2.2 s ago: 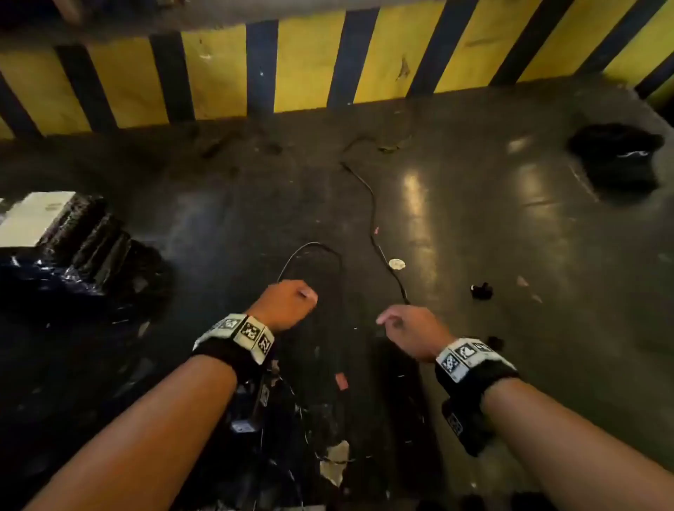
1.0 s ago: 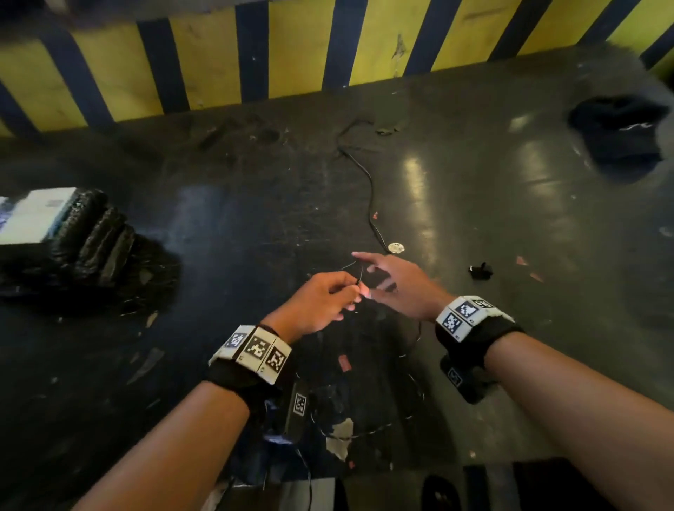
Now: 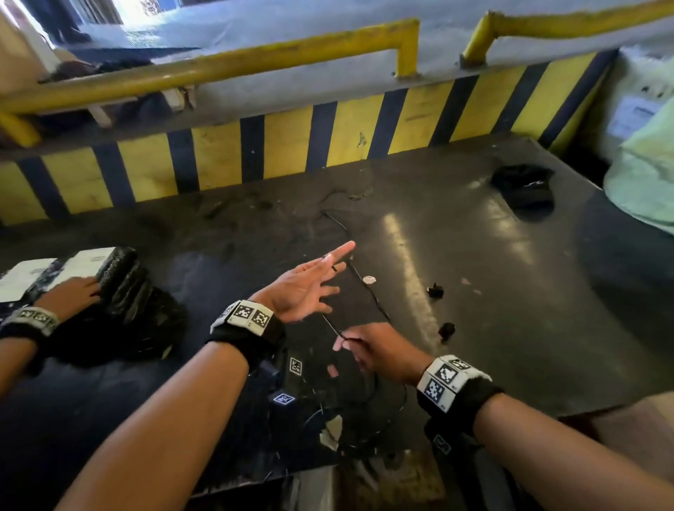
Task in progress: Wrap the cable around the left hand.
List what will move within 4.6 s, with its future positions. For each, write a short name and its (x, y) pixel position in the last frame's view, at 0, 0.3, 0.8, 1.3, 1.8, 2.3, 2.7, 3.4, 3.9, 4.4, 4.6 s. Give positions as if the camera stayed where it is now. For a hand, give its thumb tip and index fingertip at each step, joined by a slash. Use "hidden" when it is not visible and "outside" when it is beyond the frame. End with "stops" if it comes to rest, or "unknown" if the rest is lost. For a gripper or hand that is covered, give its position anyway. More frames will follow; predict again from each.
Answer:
thin black cable: (384, 416) (376, 377) (383, 356) (367, 365) (273, 291) (283, 300) (280, 325) (262, 316) (260, 306) (270, 337) (271, 338)
left hand: (336, 258)/(353, 244) (323, 291)/(336, 286) (292, 303)/(319, 300) (250, 297)/(281, 288) (256, 249)/(288, 236) (288, 273)/(310, 273) (289, 298)/(314, 295) (251, 284)/(286, 281) (260, 272)/(285, 266) (278, 309)/(301, 309) (277, 315)/(307, 314)
right hand: (348, 341)/(338, 350) (328, 316)/(324, 325) (298, 256)/(300, 258) (268, 262)/(268, 263) (272, 358)/(268, 367) (304, 299)/(305, 306) (285, 278)/(285, 276) (290, 307)/(279, 311) (273, 346)/(270, 355) (286, 285)/(279, 299) (279, 273)/(273, 280)

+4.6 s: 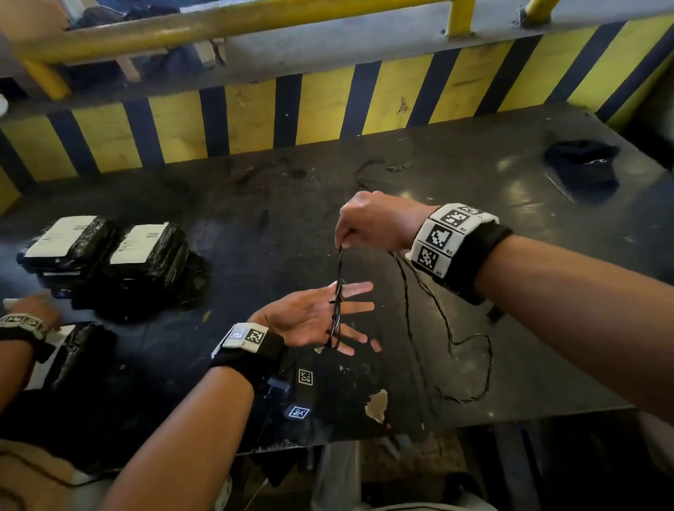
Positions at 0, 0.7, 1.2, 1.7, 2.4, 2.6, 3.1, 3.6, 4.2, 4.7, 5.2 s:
thin black cable: (336, 311) (343, 257) (339, 267) (352, 293) (358, 254) (352, 237) (350, 272) (366, 283) (361, 247) (337, 243) (352, 281)
left hand: (344, 287)/(371, 288) (343, 224)/(380, 220) (341, 240)/(364, 238) (359, 263)/(382, 265) (356, 221)/(398, 216) (351, 205)/(385, 195) (352, 246)/(373, 247) (369, 255)/(398, 255) (361, 216)/(404, 216) (333, 214)/(359, 209) (356, 252)/(375, 257)
right hand: (347, 243)/(339, 250) (352, 296)/(338, 302) (357, 290)/(360, 305) (361, 225)/(354, 233) (368, 293)/(359, 293) (358, 320)/(349, 328) (383, 277)/(382, 288) (371, 223)/(365, 223) (370, 273)/(358, 277) (351, 298)/(347, 308) (364, 234)/(356, 243)

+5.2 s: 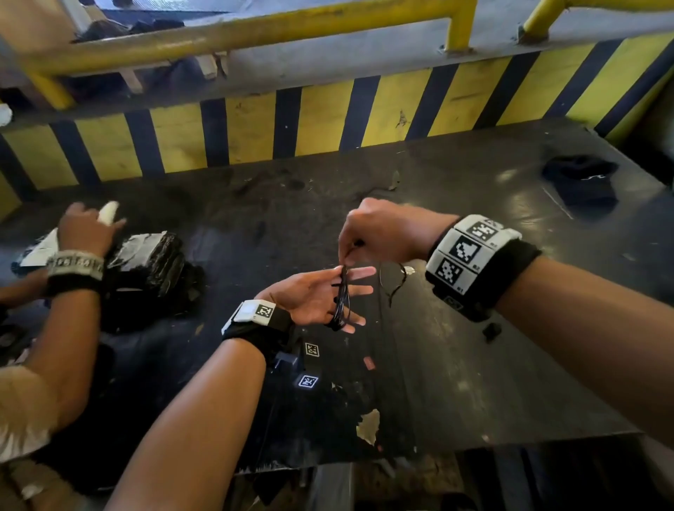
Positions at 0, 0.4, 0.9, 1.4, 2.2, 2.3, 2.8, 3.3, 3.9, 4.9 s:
thin black cable: (341, 300) (347, 300) (342, 250) (335, 278) (344, 300) (344, 299) (350, 294) (328, 279) (363, 319) (345, 290)
left hand: (346, 271)/(367, 274) (348, 271)/(382, 276) (336, 218)/(377, 212) (330, 247)/(353, 244) (345, 271)/(375, 273) (343, 270)/(375, 273) (349, 258)/(386, 267) (332, 244)/(353, 246) (369, 287)/(399, 292) (338, 257)/(365, 256)
right hand: (352, 254)/(344, 263) (353, 233)/(345, 234) (349, 296)/(335, 296) (348, 310)/(349, 320) (350, 246)/(350, 245) (352, 250)/(350, 249) (368, 275)/(361, 280) (340, 351)/(338, 360) (356, 258)/(362, 247) (350, 347)/(351, 354)

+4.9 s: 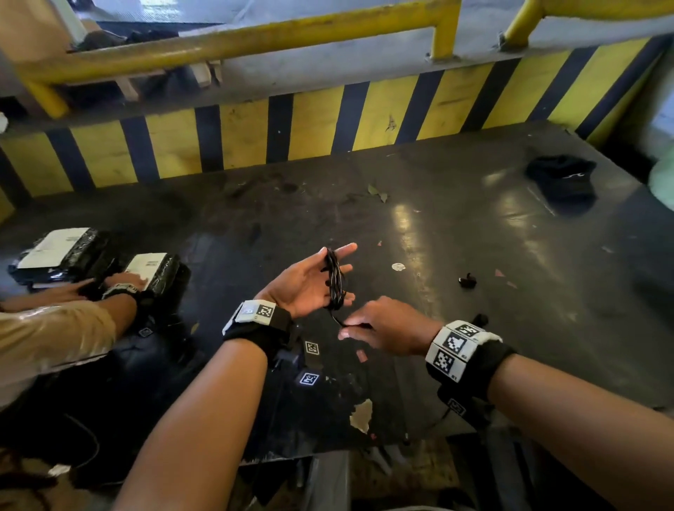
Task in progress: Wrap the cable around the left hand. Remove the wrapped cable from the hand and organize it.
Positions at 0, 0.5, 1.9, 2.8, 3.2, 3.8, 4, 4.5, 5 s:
thin black cable: (335, 279) (343, 317) (333, 283) (342, 320) (342, 315) (358, 316) (373, 314) (405, 296) (431, 308)
left hand: (328, 249)/(354, 247) (342, 285)/(367, 289) (327, 256)/(350, 258) unknown
right hand: (340, 332)/(342, 340) (354, 238)/(351, 245) (354, 307)/(363, 313) (357, 288)/(356, 289) (359, 290)/(354, 289) (373, 304)/(383, 316) (387, 301)/(395, 314) (421, 296)/(419, 308) (441, 318)/(442, 326)

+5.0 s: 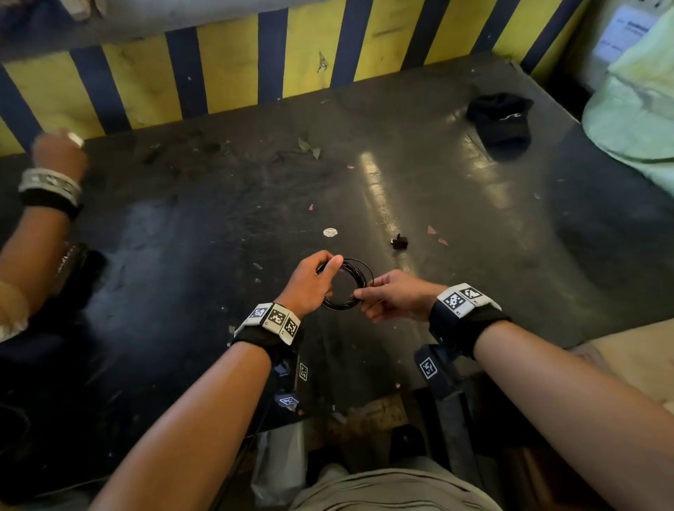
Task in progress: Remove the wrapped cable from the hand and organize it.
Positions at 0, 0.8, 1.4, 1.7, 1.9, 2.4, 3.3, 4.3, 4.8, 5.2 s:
thin black cable: (345, 283) (341, 279) (325, 279) (321, 275) (322, 277) (330, 285) (329, 294) (324, 290) (337, 290) (340, 292)
left hand: (338, 257)/(339, 270) (337, 252)/(342, 263) (320, 252)/(323, 262) (314, 247)/(317, 257) (316, 248)/(319, 260) (323, 258)/(326, 268) (324, 267)/(330, 279) (319, 260)/(322, 273) (326, 266)/(336, 279) (327, 265)/(334, 279)
right hand: (353, 295)/(356, 302) (360, 279)/(359, 277) (331, 290)/(331, 281) (328, 284)/(326, 273) (328, 285)/(328, 274) (341, 284)/(341, 282) (357, 292)/(354, 291) (343, 289)/(338, 295) (345, 301)/(351, 299) (344, 306)/(351, 296)

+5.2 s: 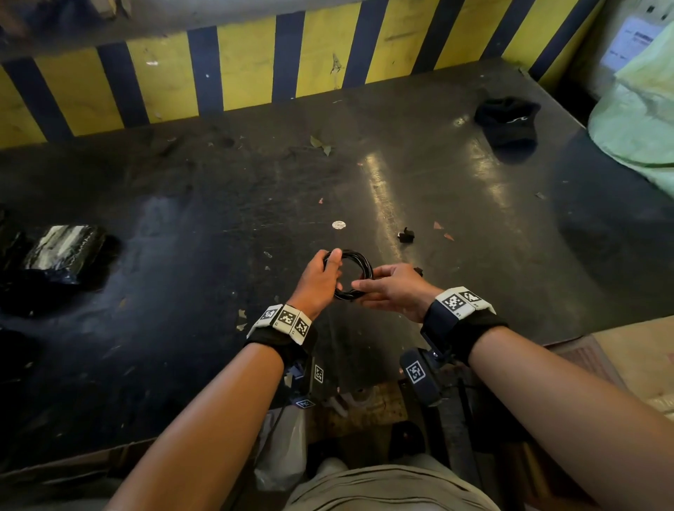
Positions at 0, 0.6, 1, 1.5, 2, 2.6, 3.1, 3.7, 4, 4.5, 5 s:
right hand: (353, 286)/(360, 278) (364, 269)/(364, 286) (378, 279)/(372, 289) (377, 279)/(376, 276) (369, 284)/(367, 272) (357, 280)/(357, 281) (378, 265)/(376, 270) (385, 278)/(382, 272) (375, 286)/(378, 276) (367, 275)/(363, 278) (364, 261)/(364, 274)

